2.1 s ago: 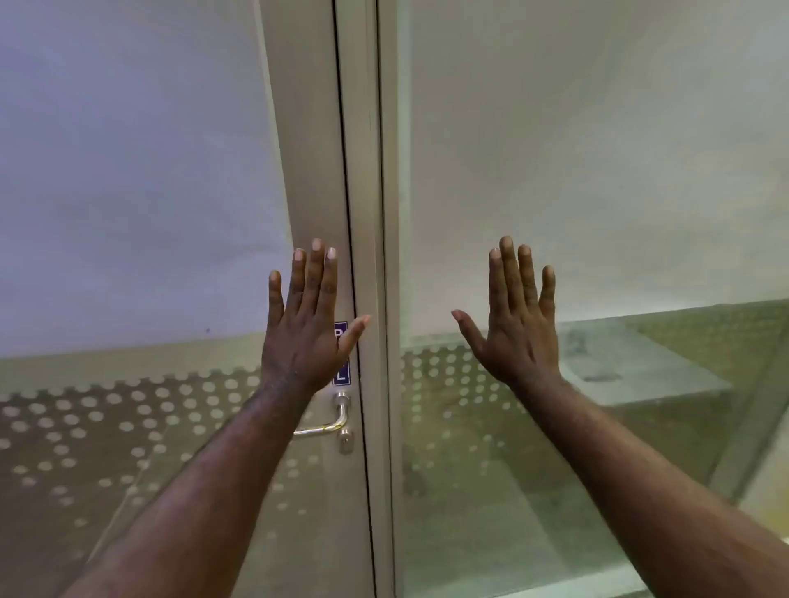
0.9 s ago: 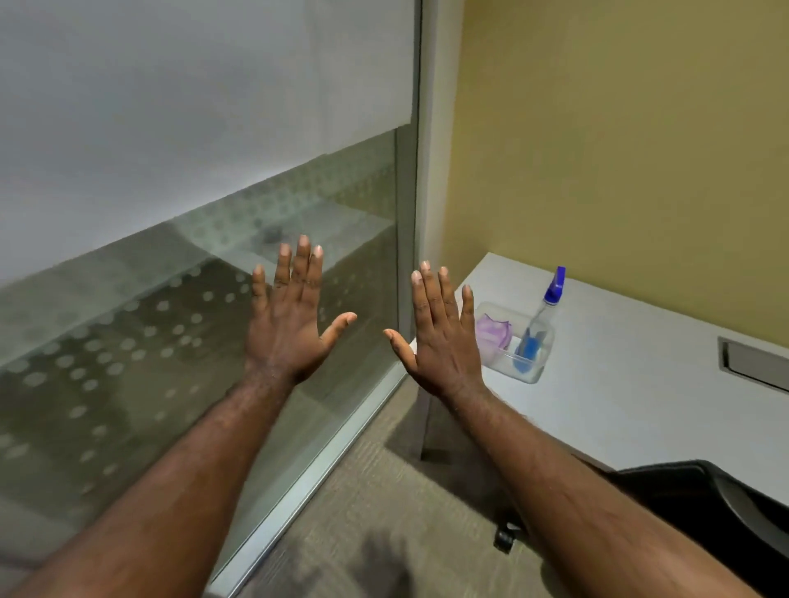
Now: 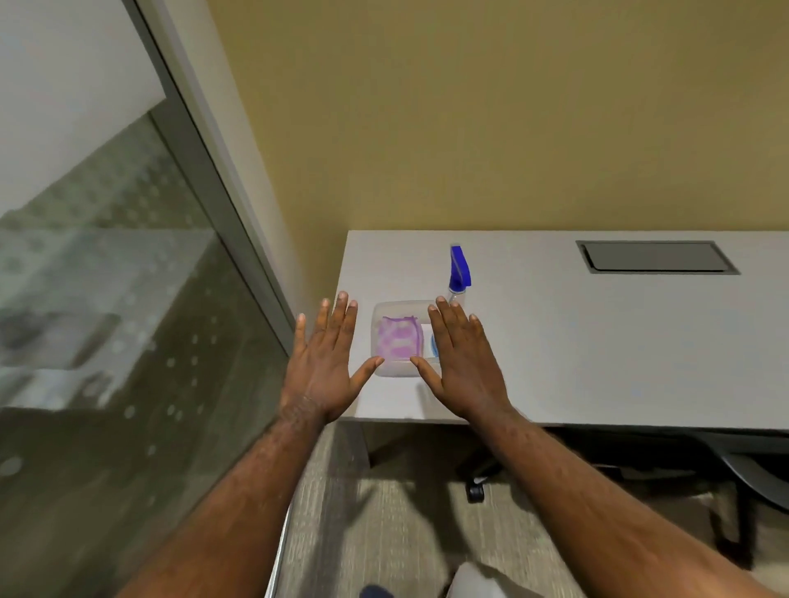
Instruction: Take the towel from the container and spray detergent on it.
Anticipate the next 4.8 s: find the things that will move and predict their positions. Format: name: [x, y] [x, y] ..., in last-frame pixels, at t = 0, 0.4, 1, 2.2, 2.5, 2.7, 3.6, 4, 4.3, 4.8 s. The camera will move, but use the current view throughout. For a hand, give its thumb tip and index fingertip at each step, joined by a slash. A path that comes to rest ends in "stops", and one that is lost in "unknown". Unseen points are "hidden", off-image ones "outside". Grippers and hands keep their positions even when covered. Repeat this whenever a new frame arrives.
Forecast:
purple and white towel: [399, 338] [399, 338] [399, 338] [376, 302] [367, 309] [373, 313] [389, 296] [388, 270] [387, 261] [384, 210]
spray bottle with blue trigger: [452, 302] [452, 302] [452, 302] [452, 302] [452, 302] [452, 302] [452, 302] [452, 302] [450, 301] [448, 270]
left hand: [380, 350]/[351, 298] [388, 335]/[376, 308] [396, 335]/[389, 318] [357, 266]/[367, 310] [380, 278]/[372, 289] [374, 289]/[363, 282] [381, 278]/[374, 268] [386, 265]/[387, 247] [377, 251]/[375, 239] [373, 200]/[370, 187]
right hand: [412, 357]/[432, 307] [401, 339]/[410, 313] [392, 330]/[412, 312] [377, 315]/[380, 297] [363, 335]/[363, 308] [368, 333]/[365, 318] [419, 333]/[446, 311] [440, 280]/[466, 268] [440, 266]/[444, 267] [418, 221]/[423, 228]

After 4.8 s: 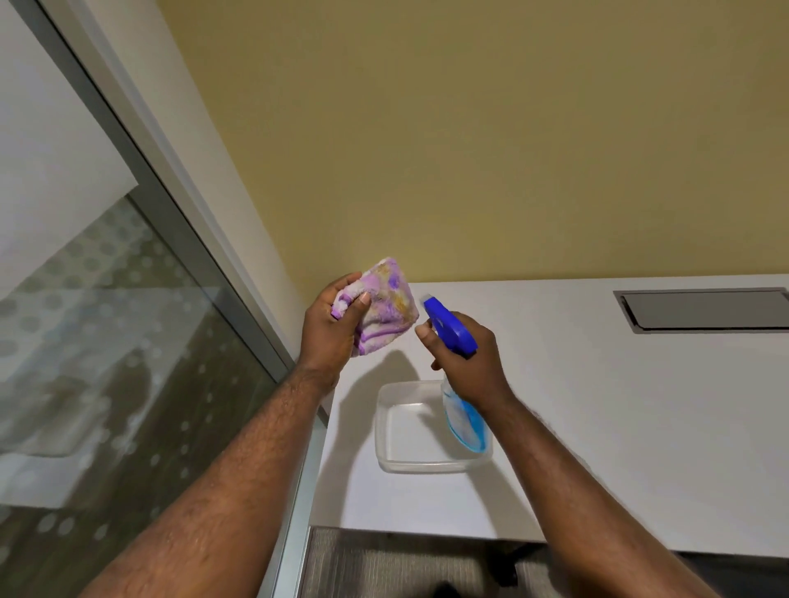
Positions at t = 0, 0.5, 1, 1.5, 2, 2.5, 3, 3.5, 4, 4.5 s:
purple and white towel: [380, 306] [379, 300] [371, 303] [362, 301] [361, 303] [365, 301] [361, 301] [363, 325] [364, 335] [359, 364]
spray bottle with blue trigger: [459, 380] [435, 396] [428, 406] [426, 409] [426, 408] [430, 402] [437, 394] [457, 388] stops
left hand: [365, 296]/[363, 278] [367, 294]/[364, 273] [357, 295]/[355, 276] [349, 293]/[347, 273] [347, 293]/[347, 273] [349, 289]/[349, 271] [342, 288]/[341, 273] [345, 310]/[342, 296] [345, 320]/[346, 306] [340, 348]/[341, 333]
right hand: [419, 327]/[426, 333] [384, 322]/[390, 332] [386, 327]/[393, 330] [381, 332]/[390, 338] [371, 335]/[381, 340] [382, 319]/[388, 324] [408, 328]/[419, 340] [438, 344]/[447, 339] [436, 350]/[449, 338] [442, 367]/[495, 329]

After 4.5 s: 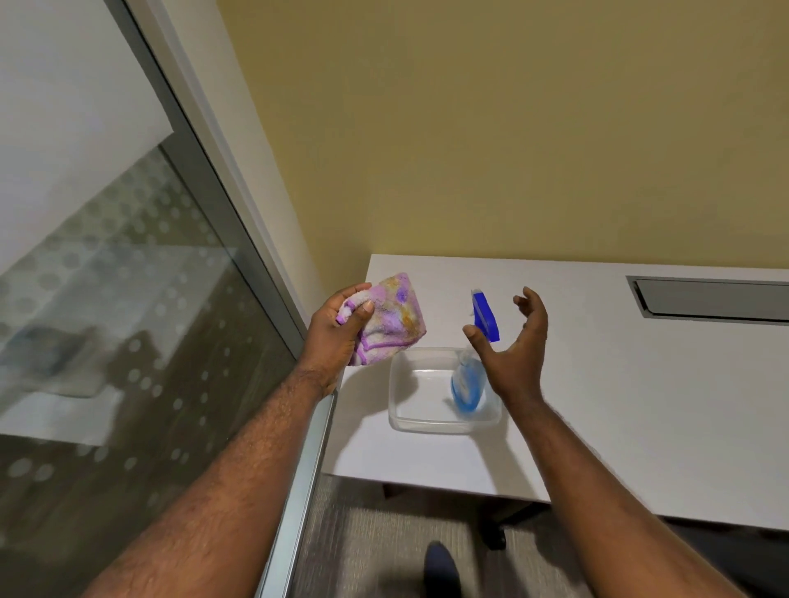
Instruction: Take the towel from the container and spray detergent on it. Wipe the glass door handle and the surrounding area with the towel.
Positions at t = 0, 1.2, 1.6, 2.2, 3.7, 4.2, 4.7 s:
purple and white towel: [386, 319] outside hidden hidden hidden hidden hidden
left hand: [368, 303]/[370, 289] outside unknown
right hand: [466, 326]/[517, 295] outside unknown

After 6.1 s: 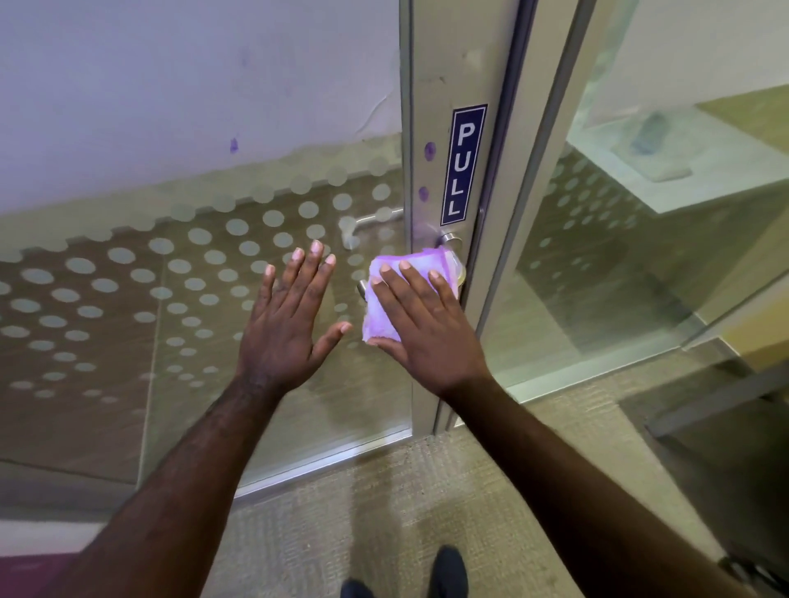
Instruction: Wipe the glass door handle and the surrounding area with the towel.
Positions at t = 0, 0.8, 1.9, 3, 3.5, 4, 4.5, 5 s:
purple and white towel: [409, 291] [431, 294] [370, 309] [371, 328] [395, 294] [365, 307] [474, 182] [427, 164]
left hand: [347, 313]/[322, 254] [342, 315]/[323, 256] [317, 313]/[319, 263] [277, 331]/[287, 276] [279, 330]/[287, 273] [282, 331]/[288, 275] [296, 347]/[303, 288] [289, 331]/[297, 279]
right hand: [377, 328]/[390, 274] [460, 271]/[450, 269] [378, 294]/[373, 290] [355, 328]/[383, 319] [379, 322]/[398, 277] [367, 335]/[367, 294] [442, 196]/[518, 168] [375, 183]/[459, 142]

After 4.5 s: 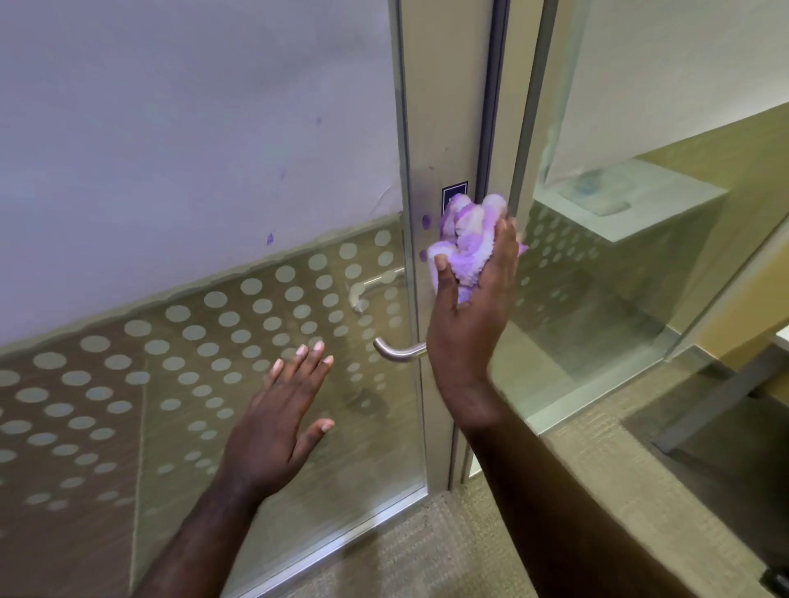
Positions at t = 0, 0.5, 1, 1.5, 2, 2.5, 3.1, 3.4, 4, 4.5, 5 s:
purple and white towel: [470, 243] [425, 233] [462, 218] [434, 234] [441, 239] [441, 272] [428, 280] [430, 235] [425, 279] [434, 253] [427, 269]
left hand: [331, 409]/[328, 353] [319, 396]/[319, 345] [316, 391]/[315, 342] [318, 389]/[315, 341] stops
right hand: [446, 257]/[503, 228] [383, 253]/[449, 212] [435, 234]/[494, 213] [387, 255]/[444, 213] [419, 275]/[437, 222] [427, 312]/[433, 255] [401, 299]/[445, 262] [405, 267]/[448, 228] [408, 313]/[428, 274] [413, 259]/[450, 236] [394, 289]/[430, 260]

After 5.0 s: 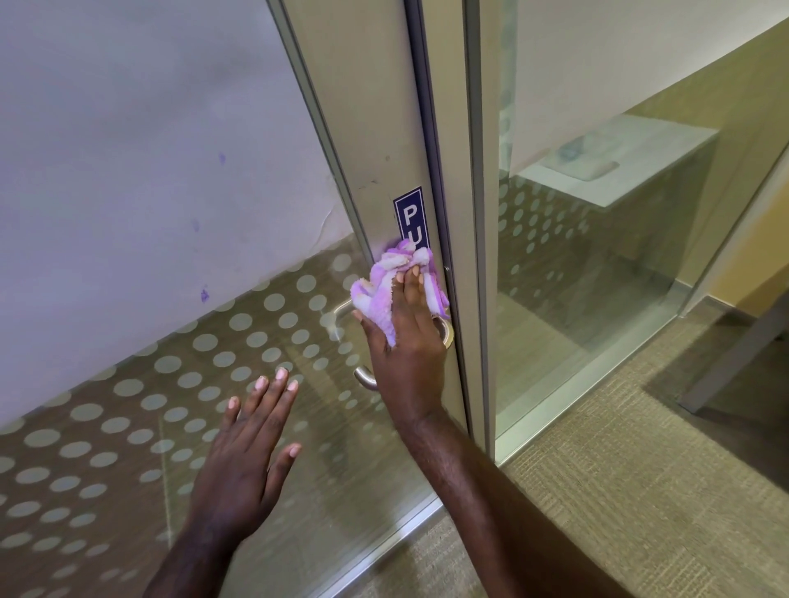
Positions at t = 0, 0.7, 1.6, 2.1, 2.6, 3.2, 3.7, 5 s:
purple and white towel: [397, 287] [396, 296] [379, 317] [374, 282] [373, 281] [380, 305] [371, 271] [388, 355]
left hand: [296, 432]/[291, 380] [300, 434]/[292, 380] [303, 436]/[294, 381] [303, 436]/[293, 380] [301, 433]/[293, 382] [301, 434]/[292, 381] [302, 434]/[292, 381] [320, 441]/[300, 381]
right hand: [364, 315]/[398, 277] [383, 301]/[411, 276] [383, 308]/[419, 282] [371, 279]/[405, 258] [341, 293]/[399, 249] [369, 309]/[409, 277] [364, 267]/[407, 236] [406, 329]/[394, 312]

